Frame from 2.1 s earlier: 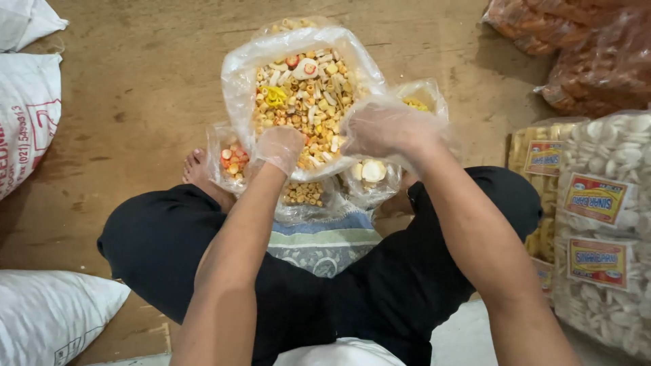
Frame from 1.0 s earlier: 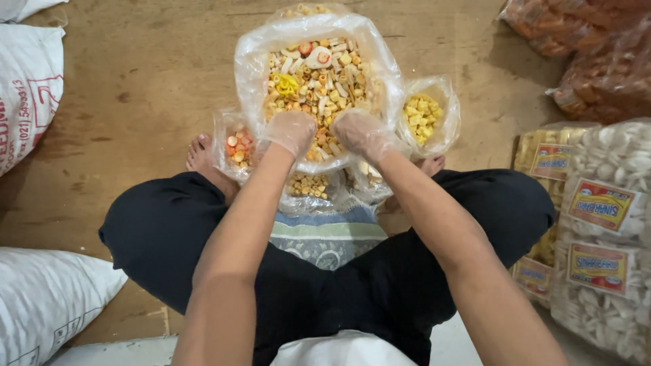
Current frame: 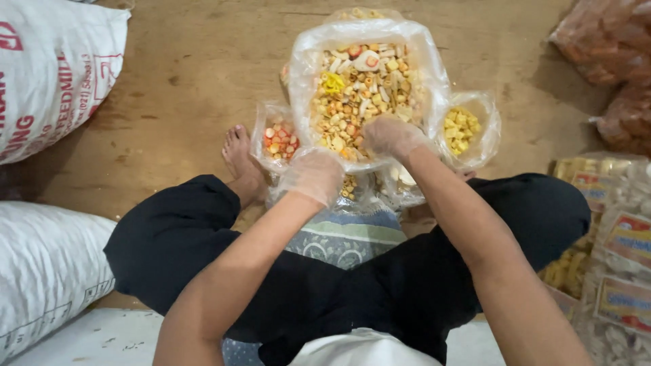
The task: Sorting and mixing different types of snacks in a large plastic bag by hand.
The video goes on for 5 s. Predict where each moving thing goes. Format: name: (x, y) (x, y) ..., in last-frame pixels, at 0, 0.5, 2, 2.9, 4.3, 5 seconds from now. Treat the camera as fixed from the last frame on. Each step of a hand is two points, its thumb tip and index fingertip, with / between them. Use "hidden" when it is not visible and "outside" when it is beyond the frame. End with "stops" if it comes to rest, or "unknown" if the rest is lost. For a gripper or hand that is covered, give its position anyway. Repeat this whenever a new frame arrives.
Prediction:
left hand: (327, 174)/(324, 182) (331, 175)/(330, 179) (345, 191)/(342, 197) (358, 147)/(354, 152) (400, 141)/(389, 146) (367, 147)/(364, 151)
right hand: (372, 140)/(379, 144) (369, 141)/(377, 140) (432, 173)/(436, 176) (362, 152)/(365, 147) (418, 149)/(426, 144) (471, 179)/(468, 173)

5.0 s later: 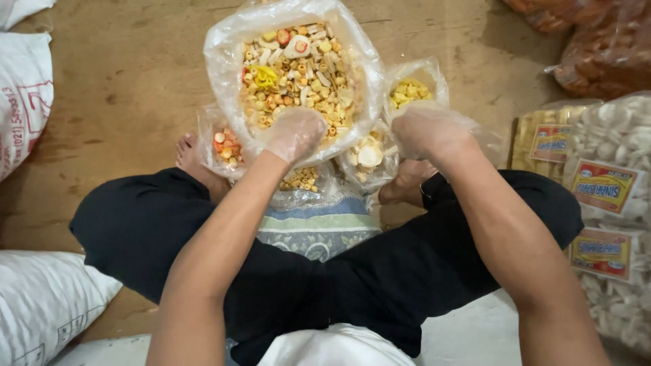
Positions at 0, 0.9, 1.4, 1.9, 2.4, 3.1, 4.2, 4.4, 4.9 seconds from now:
left hand: (310, 137)/(309, 141) (317, 139)/(313, 141) (302, 151)/(297, 151) (285, 216)/(273, 207) (284, 203)/(274, 207) (271, 209)/(269, 213) (247, 110)/(256, 114) (225, 120)/(236, 121) (178, 140)/(195, 140)
right hand: (413, 154)/(412, 149) (407, 128)/(411, 132) (390, 135)/(397, 140) (347, 207)/(350, 200) (333, 205)/(330, 200) (325, 200)/(338, 206) (299, 109)/(304, 115) (312, 112)/(314, 116) (316, 107)/(321, 112)

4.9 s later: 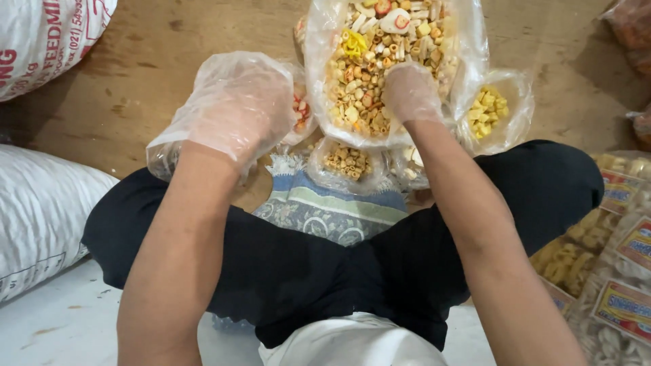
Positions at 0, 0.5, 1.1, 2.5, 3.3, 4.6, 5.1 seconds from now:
left hand: (288, 93)/(297, 96) (358, 44)/(356, 52) (416, 63)/(422, 89) (381, 94)/(378, 107) (357, 85)/(355, 104) (362, 99)/(360, 95) (369, 82)/(374, 114)
right hand: (404, 90)/(406, 96) (402, 62)/(402, 82) (442, 95)/(451, 110) (435, 182)/(431, 175) (405, 122)/(405, 137) (384, 114)/(395, 102) (402, 108)/(373, 94)

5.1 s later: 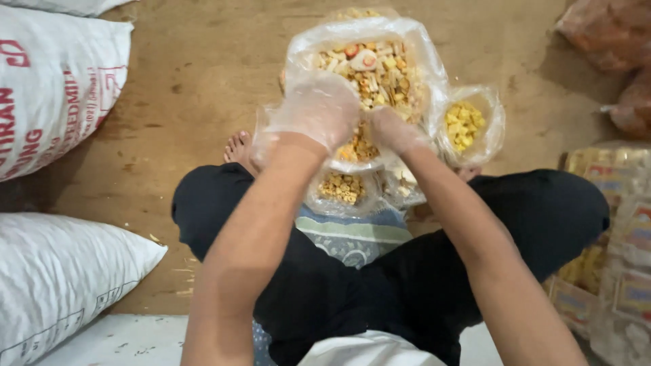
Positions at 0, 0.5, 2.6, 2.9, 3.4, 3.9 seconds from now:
left hand: (336, 107)/(345, 134) (355, 92)/(346, 113) (356, 93)/(357, 113) (344, 101)/(346, 114) (348, 108)/(352, 114) (365, 110)/(362, 122)
right hand: (378, 127)/(351, 118) (376, 113)/(368, 112) (393, 96)/(392, 120) (374, 146)/(383, 158) (363, 172)/(362, 169) (371, 115)/(364, 127)

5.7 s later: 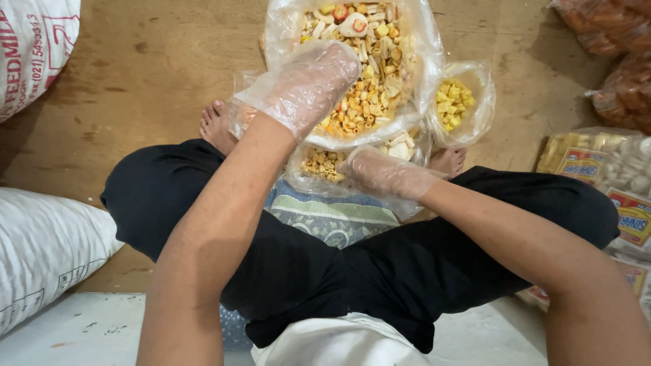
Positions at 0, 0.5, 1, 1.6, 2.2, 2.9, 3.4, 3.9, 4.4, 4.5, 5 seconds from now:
left hand: (331, 81)/(332, 76) (362, 79)/(351, 92) (353, 72)/(348, 93) (318, 56)/(323, 64) (322, 76)/(327, 82) (329, 81)/(325, 90) (324, 100)/(317, 111) (343, 94)/(335, 106) (359, 95)/(352, 118) (364, 78)/(361, 100) (360, 49)/(355, 52)
right hand: (351, 173)/(367, 171) (341, 124)/(341, 127) (367, 100)/(369, 112) (343, 184)/(361, 188) (344, 140)/(350, 137) (332, 107)/(332, 114) (363, 106)/(365, 108) (396, 114)/(419, 120) (383, 125)/(369, 127) (385, 111)/(375, 123) (407, 100)/(387, 88)

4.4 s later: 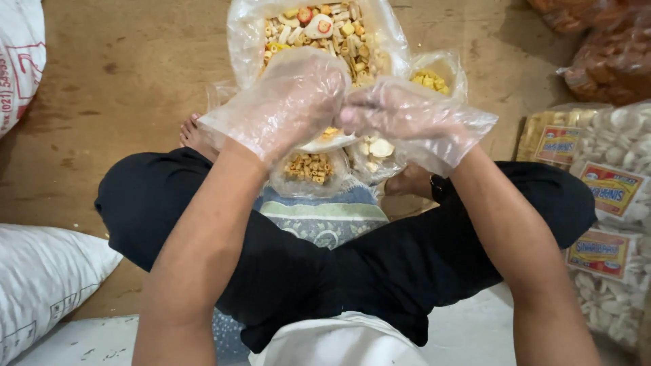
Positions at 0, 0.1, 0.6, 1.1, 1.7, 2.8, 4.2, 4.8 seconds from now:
left hand: (321, 94)/(316, 117) (323, 77)/(323, 98) (315, 48)/(311, 52) (367, 90)/(367, 66) (344, 66)/(365, 41) (337, 26)/outside (306, 77)/(311, 80) (303, 96)/(302, 97)
right hand: (345, 121)/(334, 125) (341, 108)/(339, 120) (376, 94)/(357, 83) (362, 88)/(356, 101) (354, 79)/(344, 87) (321, 104)/(324, 90) (329, 93)/(342, 97) (348, 101)/(351, 107)

